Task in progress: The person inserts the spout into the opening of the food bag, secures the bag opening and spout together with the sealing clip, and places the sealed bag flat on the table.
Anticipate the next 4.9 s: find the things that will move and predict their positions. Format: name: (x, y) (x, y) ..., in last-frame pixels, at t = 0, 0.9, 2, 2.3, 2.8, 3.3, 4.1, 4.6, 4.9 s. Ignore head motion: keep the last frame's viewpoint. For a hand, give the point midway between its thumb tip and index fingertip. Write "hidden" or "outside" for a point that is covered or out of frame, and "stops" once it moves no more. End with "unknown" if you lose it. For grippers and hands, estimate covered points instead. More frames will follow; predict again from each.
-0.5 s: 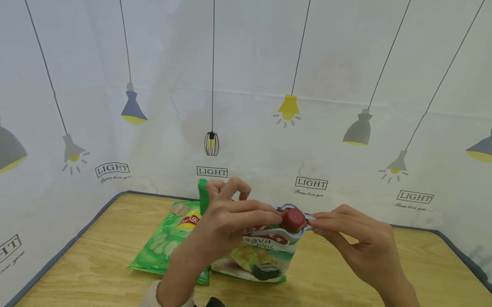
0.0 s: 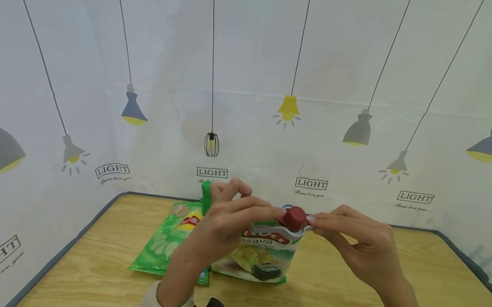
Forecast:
gray sealing clip with red-capped spout: (293, 222) (288, 224) (289, 224) (289, 225) (286, 228) (285, 227) (282, 227) stops
left hand: (270, 208) (281, 225) (279, 218) (278, 219) (272, 220) (269, 209) (264, 203) (260, 206) (258, 209)
right hand: (312, 224) (313, 225) (308, 222) (306, 225) (304, 229) (301, 230) (296, 233) (295, 235) (294, 237)

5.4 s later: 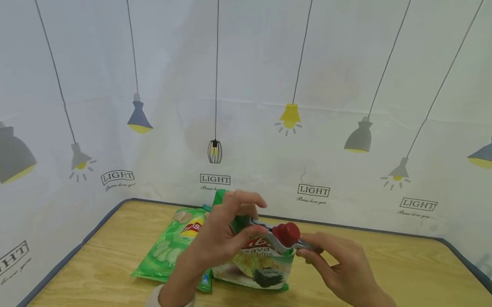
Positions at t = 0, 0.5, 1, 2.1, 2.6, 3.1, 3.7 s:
green and white Chuba cassava chips bag: (253, 247) (254, 247) (261, 247) (262, 247) (267, 247) (271, 255) (269, 261)
gray sealing clip with red-capped spout: (284, 237) (287, 232) (298, 220) (306, 214) (314, 213) (304, 217) (297, 226)
left hand: (264, 216) (260, 208) (241, 196) (239, 228) (243, 229) (247, 237) (248, 249)
right hand: (297, 242) (300, 236) (314, 228) (309, 245) (298, 249) (294, 254) (292, 259)

